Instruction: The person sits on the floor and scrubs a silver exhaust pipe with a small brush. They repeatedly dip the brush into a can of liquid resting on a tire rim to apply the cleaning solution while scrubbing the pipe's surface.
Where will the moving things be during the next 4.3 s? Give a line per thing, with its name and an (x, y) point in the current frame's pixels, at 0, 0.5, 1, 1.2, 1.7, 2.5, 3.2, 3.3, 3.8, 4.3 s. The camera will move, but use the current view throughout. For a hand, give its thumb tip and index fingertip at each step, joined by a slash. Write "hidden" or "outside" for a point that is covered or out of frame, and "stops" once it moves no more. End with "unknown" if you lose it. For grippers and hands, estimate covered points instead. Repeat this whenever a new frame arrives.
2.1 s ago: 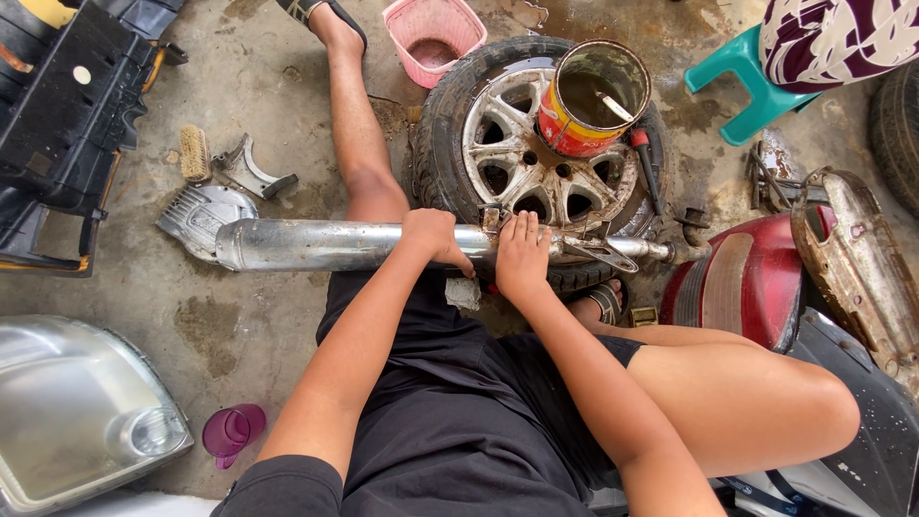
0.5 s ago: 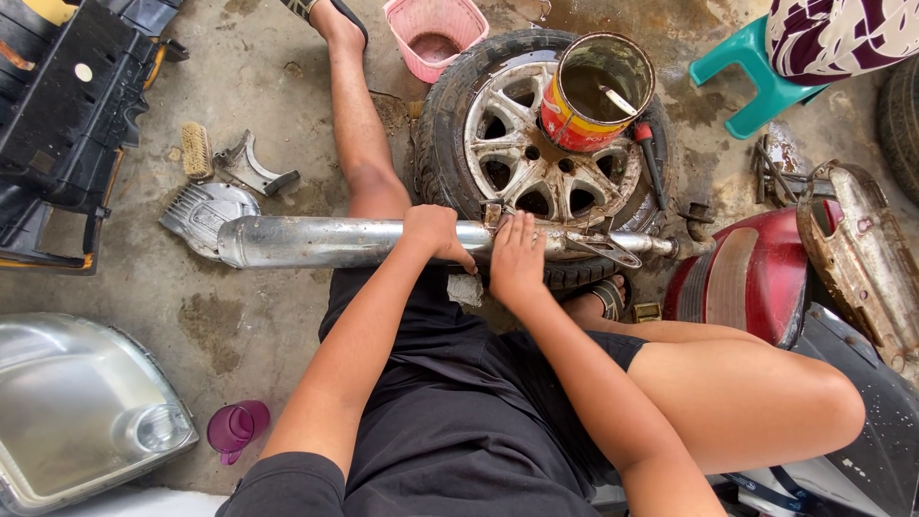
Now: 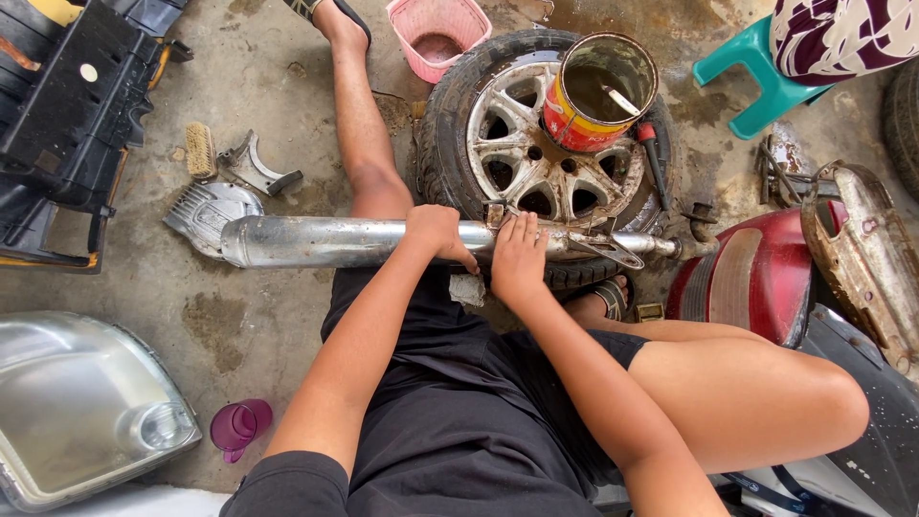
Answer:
right hand: (504, 266)/(513, 219) (507, 269)/(511, 221) (510, 266)/(516, 218) (510, 269)/(516, 218) (506, 268)/(514, 221) (504, 270)/(507, 230) (503, 295)/(512, 226) (514, 279)/(530, 215) (516, 288)/(515, 226) (515, 266)/(513, 215)

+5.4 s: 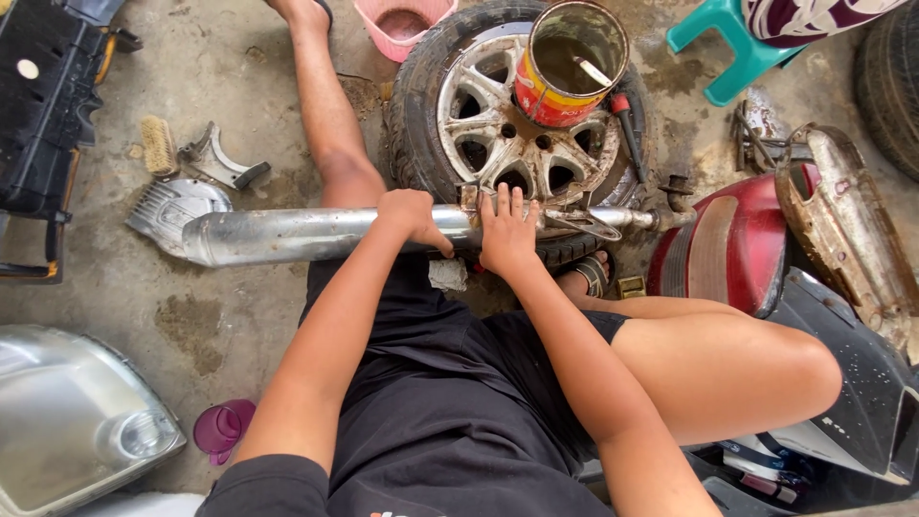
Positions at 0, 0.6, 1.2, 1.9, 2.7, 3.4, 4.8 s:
right hand: (483, 257)/(488, 196) (480, 272)/(488, 205) (481, 256)/(489, 197) (479, 269)/(488, 202) (490, 254)/(489, 199) (500, 247)/(492, 197) (485, 252)/(489, 202)

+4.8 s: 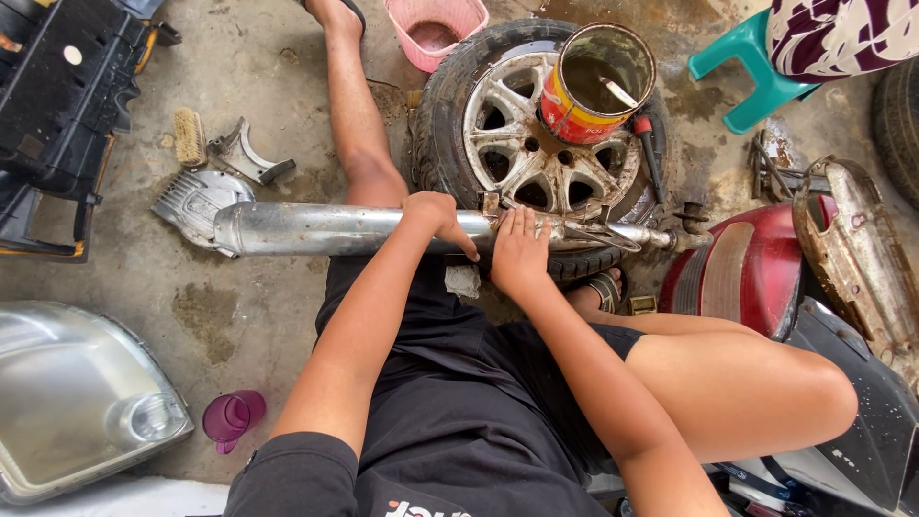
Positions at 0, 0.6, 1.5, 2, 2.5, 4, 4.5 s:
right hand: (504, 261)/(512, 212) (501, 267)/(509, 221) (502, 261)/(509, 217) (501, 263)/(521, 212) (486, 277)/(507, 221) (505, 258)/(518, 208) (501, 266)/(502, 219)

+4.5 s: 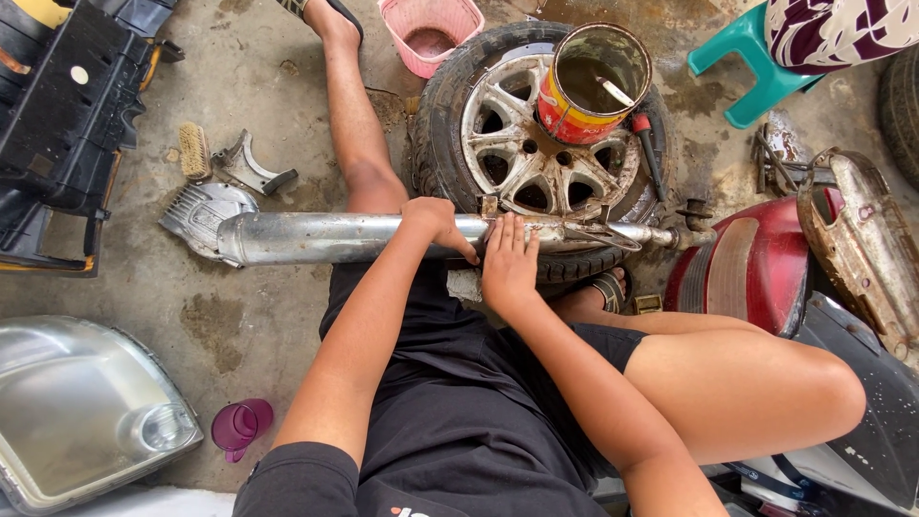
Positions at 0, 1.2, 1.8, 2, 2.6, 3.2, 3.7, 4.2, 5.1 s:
right hand: (501, 269)/(501, 222) (510, 269)/(509, 221) (512, 253)/(516, 214) (511, 263)/(510, 215) (503, 257)/(506, 218) (507, 269)/(508, 220) (509, 254)/(513, 211) (500, 258)/(503, 218) (510, 257)/(513, 215)

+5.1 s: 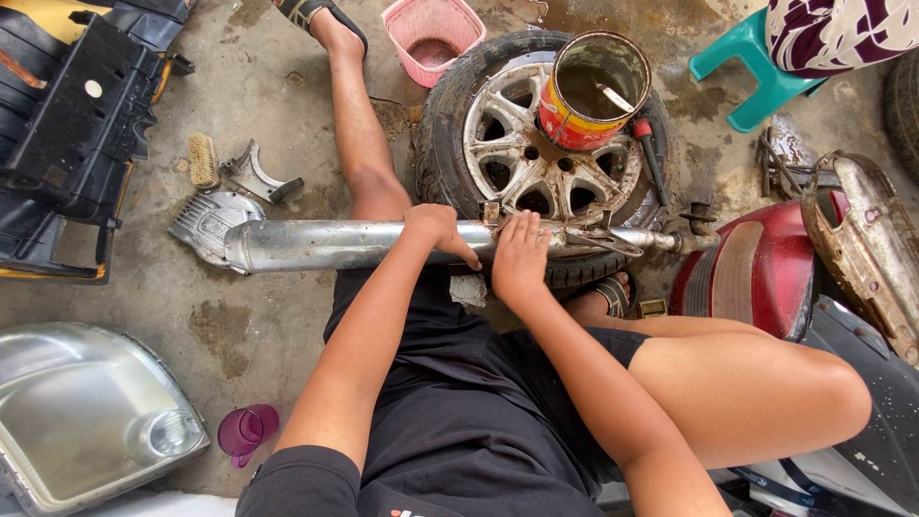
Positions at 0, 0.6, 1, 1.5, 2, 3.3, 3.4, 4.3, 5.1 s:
silver exhaust pipe: (467, 240) (467, 240) (464, 241) (474, 220) (509, 147) (475, 172) stops
brown scrubbing pad: hidden hidden hidden hidden hidden (574, 108) (599, 55) hidden (585, 86)
left hand: (481, 262)/(446, 237) (481, 261)/(445, 243) (477, 270)/(463, 213) (440, 244)/(456, 194) (468, 167)/(504, 114) (456, 195)/(473, 150) stops
right hand: (512, 262)/(515, 220) (516, 255)/(523, 214) (508, 268)/(516, 214) (535, 252)/(532, 209) (560, 205)/(577, 150) (579, 116)/(565, 117) (607, 64)/(592, 63) (556, 81)/(561, 90) (582, 71)/(578, 85)

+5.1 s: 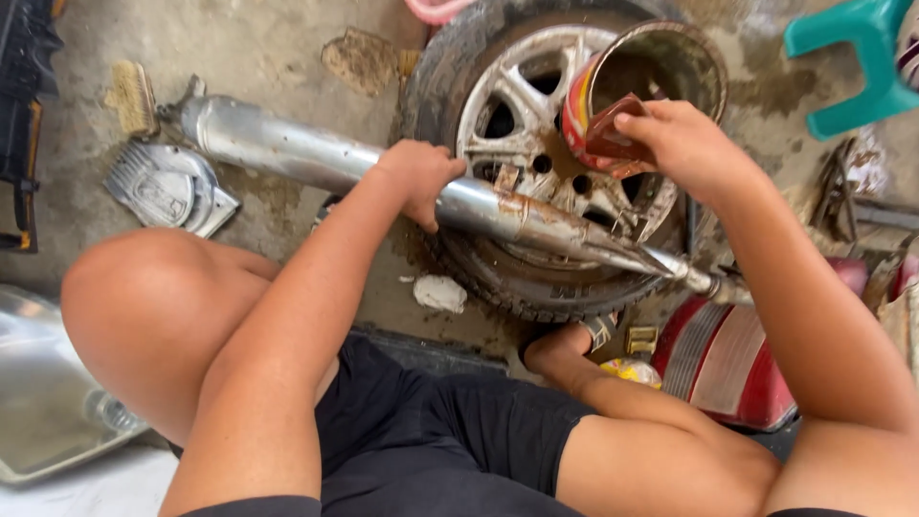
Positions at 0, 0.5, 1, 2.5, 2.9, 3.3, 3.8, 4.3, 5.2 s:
brown scrubbing pad: (617, 138) (519, 217) (516, 207) hidden hidden hidden hidden hidden hidden
right hand: (617, 123)/(609, 128) (528, 237)/(527, 202) (520, 237)/(520, 202) (499, 217)/(523, 193) (471, 241)/(522, 202) stops

